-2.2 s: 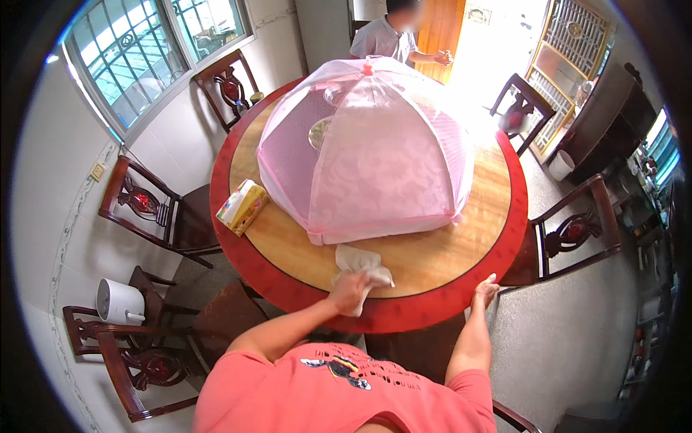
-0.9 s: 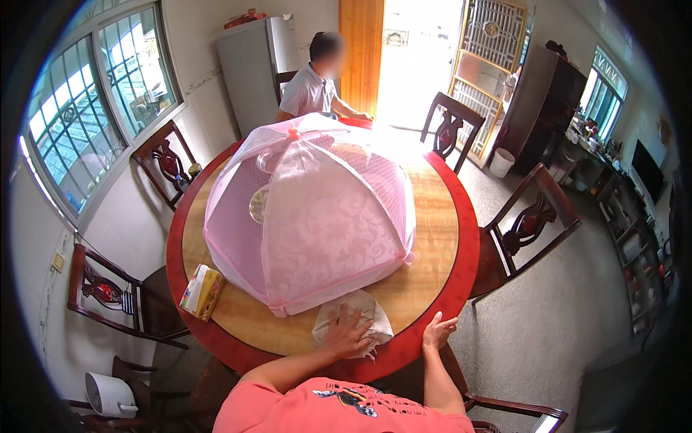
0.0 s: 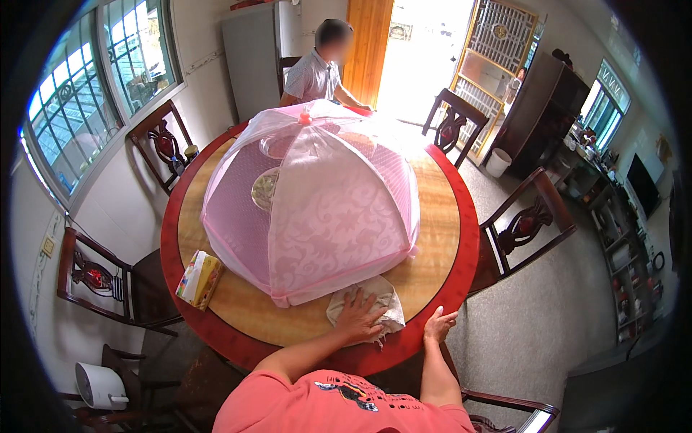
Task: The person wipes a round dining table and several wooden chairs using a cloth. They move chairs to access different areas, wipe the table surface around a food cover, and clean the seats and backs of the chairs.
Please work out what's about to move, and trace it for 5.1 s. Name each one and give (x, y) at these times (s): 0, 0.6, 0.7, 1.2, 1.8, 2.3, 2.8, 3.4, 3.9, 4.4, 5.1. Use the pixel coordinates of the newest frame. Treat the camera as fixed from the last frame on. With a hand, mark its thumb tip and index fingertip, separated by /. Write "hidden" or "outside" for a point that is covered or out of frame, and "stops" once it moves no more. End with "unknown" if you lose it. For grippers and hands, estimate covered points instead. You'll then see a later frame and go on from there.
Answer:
off-white cleaning cloth: (367, 307) (366, 308) (365, 307) (270, 323) (271, 353) (330, 344) (361, 341) (387, 310) (248, 331) (308, 346) (169, 246)
left hand: (382, 327)/(384, 307) (381, 327)/(384, 308) (379, 326)/(383, 307) (287, 334)/(280, 315) (297, 370)/(276, 350) (352, 366)/(347, 341) (364, 372)/(376, 353) (395, 329)/(402, 314) (265, 335)/(256, 321) (320, 352)/(319, 338) (142, 242)/(162, 231)
right hand: (441, 307)/(459, 313) (441, 307)/(459, 313) (441, 307)/(458, 313) (440, 307)/(458, 313) (439, 307)/(456, 313) (437, 307)/(454, 313) (437, 307)/(453, 313) (438, 307)/(454, 313) (435, 307)/(451, 312) (434, 307)/(452, 310) (459, 309)/(470, 312)

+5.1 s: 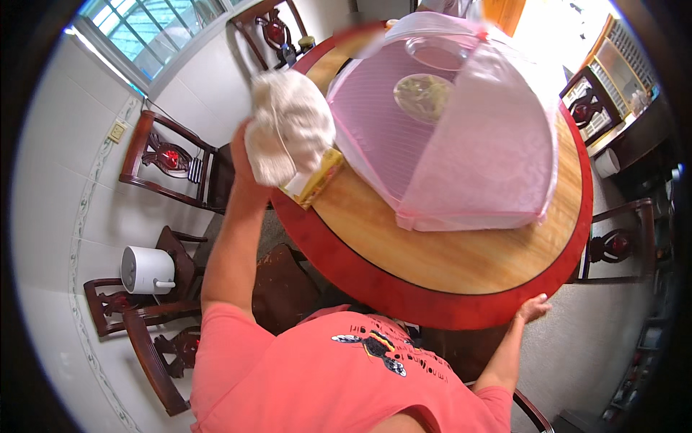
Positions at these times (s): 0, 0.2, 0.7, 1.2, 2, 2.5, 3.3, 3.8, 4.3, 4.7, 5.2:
off-white cleaning cloth: (289, 127) (252, 97) (298, 133) (295, 109) (322, 59) (301, 80) (268, 178) (308, 199) (407, 286) (472, 301) (520, 297)
left hand: (251, 118)/(283, 108) (244, 92)/(256, 83) (319, 149)/(322, 134) (309, 114)/(312, 103) (339, 56)/(331, 49) (313, 82)/(306, 71) (262, 172)/(258, 168) (302, 207)/(301, 193) (396, 316)/(411, 302) (454, 324)/(473, 324) (525, 307)/(533, 303)
right hand: (544, 293)/(549, 301) (550, 300)/(555, 305) (375, 200)/(379, 192) (358, 207)/(361, 200) (353, 223)/(362, 204) (351, 220)/(360, 206) (348, 199)/(355, 191) (436, 271)/(437, 267) (473, 347)/(472, 343) (429, 382)/(429, 381) (381, 402)/(380, 403)

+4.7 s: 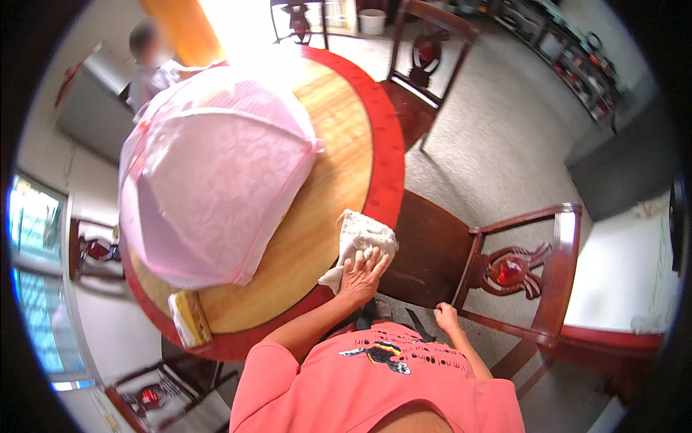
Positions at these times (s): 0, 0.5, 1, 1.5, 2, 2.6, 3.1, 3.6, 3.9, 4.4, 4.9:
off-white cleaning cloth: (361, 247) (390, 195) (544, 266) (562, 253) (560, 225) (560, 234) (583, 219) (579, 181) (549, 181) (515, 154) (476, 121)
left hand: (373, 274)/(384, 255) (404, 194)/(406, 183) (545, 266)/(545, 247) (565, 260)/(561, 238) (566, 242)/(559, 217) (567, 245)/(557, 224) (582, 215)/(584, 188) (582, 170)/(569, 150) (550, 162)/(528, 135) (513, 136)/(500, 140) (468, 126)/(465, 116)
right hand: (435, 309)/(436, 307) (435, 356)/(437, 356) (474, 352)/(475, 351) (484, 385)/(483, 388) (528, 315)/(527, 312) (542, 286)/(542, 288) (572, 189)/(583, 159) (576, 132)/(570, 119) (546, 146)/(531, 120) (506, 126)/(494, 125) (474, 61)/(467, 62)

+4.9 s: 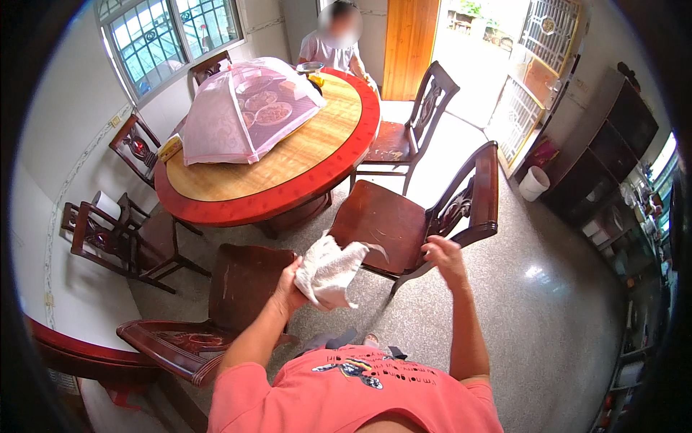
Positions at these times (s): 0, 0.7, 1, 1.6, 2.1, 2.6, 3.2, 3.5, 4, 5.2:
off-white cleaning cloth: (330, 272) (282, 158) (296, 182) (317, 139) (347, 153) (355, 119) (355, 99) (353, 109) (337, 162) (348, 156)
left hand: (303, 254)/(325, 254) (281, 164)/(279, 157) (318, 190)/(313, 176) (328, 139)/(328, 132) (363, 166)/(368, 158) (368, 125)/(371, 120) (370, 100)/(370, 96) (366, 116)/(368, 111) (349, 178)/(356, 169) (365, 177)/(368, 171)
right hand: (429, 246)/(427, 241) (498, 170)/(513, 167) (502, 175)/(519, 188) (503, 179)/(519, 196) (499, 179)/(515, 194) (508, 204)/(523, 214) (509, 200)/(523, 212) (502, 190)/(516, 199) (498, 178)/(504, 178) (491, 170)/(505, 180)

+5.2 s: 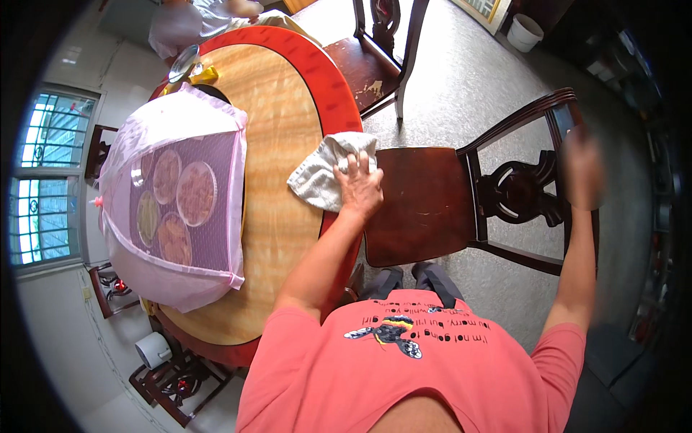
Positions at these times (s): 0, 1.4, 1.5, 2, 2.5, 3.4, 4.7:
off-white cleaning cloth: (333, 170) (365, 290) (374, 284) (389, 269) (342, 191) (330, 164) (339, 140)
left hand: (376, 187)/(375, 178) (345, 289)/(344, 278) (356, 285)/(358, 273) (351, 272)/(370, 247) (305, 196)/(324, 174) (345, 167)/(327, 151) (362, 141)/(341, 125)
right hand: (567, 137)/(580, 142) (569, 156)/(574, 149) (568, 155)/(573, 149) (567, 159)/(576, 154) (570, 162)/(584, 160) (567, 167)/(584, 164) (576, 174)/(592, 172)

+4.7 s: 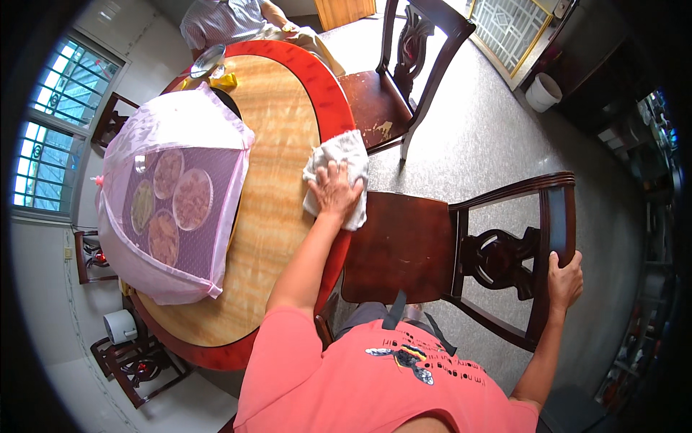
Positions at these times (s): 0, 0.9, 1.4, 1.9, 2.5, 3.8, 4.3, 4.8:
off-white cleaning cloth: (337, 179) (339, 168) (338, 192) (337, 171) (393, 279) (434, 210) (432, 273) (392, 194)
left hand: (359, 184)/(342, 164) (361, 177)/(344, 159) (360, 199)/(342, 177) (355, 177)/(338, 160) (397, 269)/(393, 270) (441, 224)/(441, 207) (430, 285)/(440, 282) (388, 214)/(394, 196)
right hand: (558, 253)/(575, 253) (557, 248)/(575, 254) (556, 249)/(574, 255) (559, 247)/(576, 255) (571, 247)/(585, 253) (570, 253)/(584, 254) (571, 255)/(587, 254) (577, 255)/(592, 257)

